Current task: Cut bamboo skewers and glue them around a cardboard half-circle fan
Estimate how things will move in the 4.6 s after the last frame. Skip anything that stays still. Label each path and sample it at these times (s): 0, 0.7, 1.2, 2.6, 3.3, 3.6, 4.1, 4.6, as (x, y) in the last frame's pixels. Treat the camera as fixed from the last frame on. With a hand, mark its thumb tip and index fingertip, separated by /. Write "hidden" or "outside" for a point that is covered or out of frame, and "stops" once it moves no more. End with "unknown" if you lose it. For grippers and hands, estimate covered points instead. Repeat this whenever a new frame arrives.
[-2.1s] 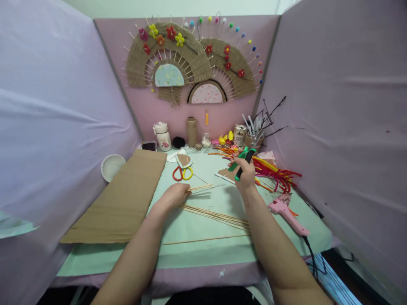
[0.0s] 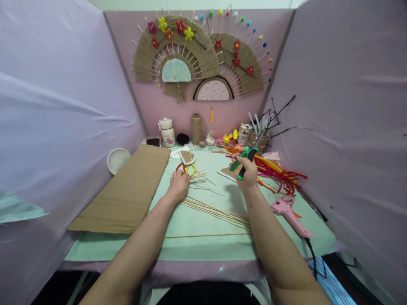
green and black pruning shears: (248, 157) (247, 157) (246, 156) (245, 156) (245, 156) (244, 157) (241, 164) (234, 180)
short bamboo skewer piece: (194, 175) (190, 174) hidden (209, 184) (205, 175) (202, 173) (206, 175) (209, 178)
bamboo skewer: hidden (183, 164) hidden (199, 158) (205, 154) (199, 152) (207, 157) (213, 159)
right hand: (237, 157)/(243, 155) (236, 157)/(242, 154) (236, 158)/(240, 154) (234, 158)/(239, 154) (233, 159)/(238, 154) (233, 158)/(238, 152) (241, 183)/(238, 167) (244, 196)/(234, 177)

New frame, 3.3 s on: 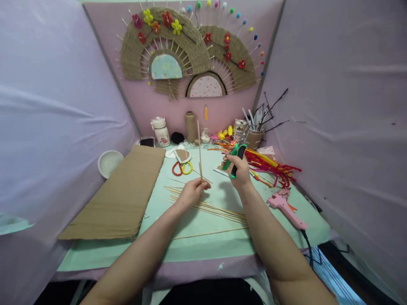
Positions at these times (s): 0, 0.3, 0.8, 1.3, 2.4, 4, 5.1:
green and black pruning shears: (240, 152) (239, 154) (236, 161) (229, 177) (220, 176) (233, 157) (262, 151)
bamboo skewer: (200, 152) (194, 151) (202, 155) (208, 157) (210, 156) hidden hidden
long bamboo skewer: (207, 234) (207, 234) (207, 234) (207, 234) (207, 234) (207, 234) (219, 233)
right hand: (228, 156)/(233, 151) (227, 155)/(232, 149) (237, 180)/(233, 164) (240, 193)/(229, 175) (233, 191)/(226, 178) (224, 160)/(227, 154) (251, 152)/(255, 145)

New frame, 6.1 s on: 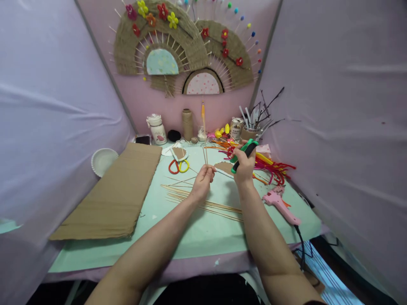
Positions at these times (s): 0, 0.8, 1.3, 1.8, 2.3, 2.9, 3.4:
green and black pruning shears: (249, 149) (241, 151) (240, 151) (237, 152) (235, 159) (224, 173) (217, 173)
short bamboo skewer piece: (205, 163) (203, 176) (199, 177) (202, 171) (200, 172) (202, 173) (203, 175)
long bamboo skewer: (205, 144) (195, 151) (187, 154) (203, 150) (196, 151) (199, 153) (203, 154)
left hand: (213, 166)/(215, 171) (209, 178)/(212, 178) (206, 180)/(207, 183) stops
right hand: (236, 150)/(242, 143) (229, 152)/(235, 143) (228, 152)/(234, 142) (225, 153)/(230, 147) (223, 165)/(227, 152) (234, 190)/(226, 169) (227, 189)/(225, 177)

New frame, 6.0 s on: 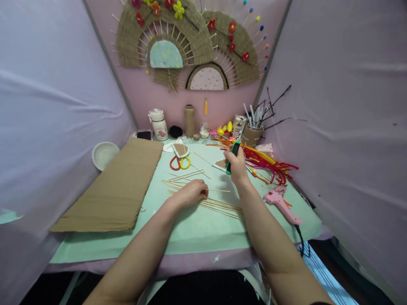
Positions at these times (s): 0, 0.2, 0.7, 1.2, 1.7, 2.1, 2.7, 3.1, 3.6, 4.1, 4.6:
green and black pruning shears: (235, 150) (236, 150) (254, 148) (247, 149) (244, 149) (243, 149) (243, 148) (243, 147) (242, 148) (250, 158) (234, 170)
short bamboo skewer piece: hidden hidden (196, 161) (178, 158) (205, 168) (206, 166) (202, 170) (208, 175) (208, 173) stops
bamboo skewer: (210, 191) (210, 188) (185, 166) (166, 152) (209, 151) (210, 144) (196, 146) (203, 149) (207, 150) (208, 149) (211, 149)
left hand: (203, 196)/(206, 199) (201, 192)/(205, 197) (190, 165)/(194, 166) (173, 155)/(181, 159) (215, 174)/(213, 177) (210, 172)/(213, 176) (211, 174)/(208, 177) (213, 182)/(213, 184) (211, 181)/(210, 186) stops
right hand: (224, 151)/(229, 147) (226, 150)/(230, 146) (244, 145)/(248, 143) (236, 146)/(241, 145) (233, 147)/(238, 144) (232, 147)/(237, 144) (232, 148)/(236, 144) (232, 148)/(236, 144) (232, 148)/(236, 144) (240, 169)/(240, 153) (245, 188)/(237, 167)

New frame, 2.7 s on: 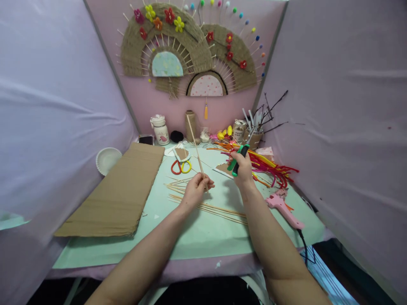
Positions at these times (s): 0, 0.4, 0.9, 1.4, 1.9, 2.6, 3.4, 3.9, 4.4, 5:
green and black pruning shears: (242, 152) (242, 151) (242, 152) (249, 162) (234, 174) (228, 175) (229, 151) (231, 156) (232, 156) (236, 156)
short bamboo skewer piece: (203, 174) (209, 179) (209, 177) (207, 175) (209, 175) (210, 178) (207, 172) (204, 172) (200, 166) (193, 177)
bamboo skewer: (196, 151) (204, 153) (208, 154) (208, 153) (211, 153) (215, 155) (206, 171) (203, 171) (201, 164) (194, 177)
left hand: (212, 178)/(209, 181) (214, 186)/(214, 188) (211, 185)/(211, 190) (209, 184)/(208, 188) (209, 184)/(208, 189) (210, 184)/(211, 188) (208, 183)/(208, 187) (209, 181)/(209, 182) (202, 174)/(205, 176) (184, 179)/(188, 180)
right hand: (232, 152)/(236, 148) (232, 152)/(236, 148) (232, 152)/(236, 148) (240, 173)/(240, 157) (245, 191)/(237, 171) (240, 192)/(232, 176) (231, 166)/(231, 158) (222, 157)/(226, 154) (223, 157)/(227, 153) (226, 156)/(230, 153)

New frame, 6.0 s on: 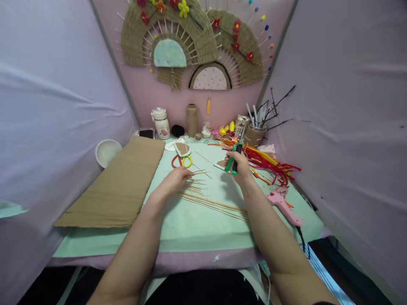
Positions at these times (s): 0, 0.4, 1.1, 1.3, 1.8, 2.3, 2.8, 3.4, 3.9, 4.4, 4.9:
green and black pruning shears: (237, 152) (241, 151) (254, 149) (252, 149) (245, 149) (245, 149) (244, 149) (247, 169) (234, 170) (233, 172) (232, 173)
short bamboo skewer piece: (194, 173) (190, 172) (181, 172) (178, 171) (208, 155) (215, 172) (214, 171) (212, 172) stops
bamboo skewer: hidden (201, 189) (173, 159) (154, 137) (206, 144) (215, 148) (214, 148) (216, 148) (220, 148) stops
left hand: (190, 177)/(194, 180) (194, 196)/(196, 199) (176, 166)/(177, 168) (174, 154)/(176, 158) (214, 164)/(219, 166) (221, 181)/(222, 186) (217, 181)/(218, 187) stops
right hand: (227, 152)/(231, 149) (231, 150)/(235, 148) (247, 145)/(250, 145) (243, 147)/(246, 146) (236, 148)/(239, 146) (236, 147)/(240, 146) (234, 150)/(237, 146) (252, 187)/(246, 171) (246, 188)/(241, 175) stops

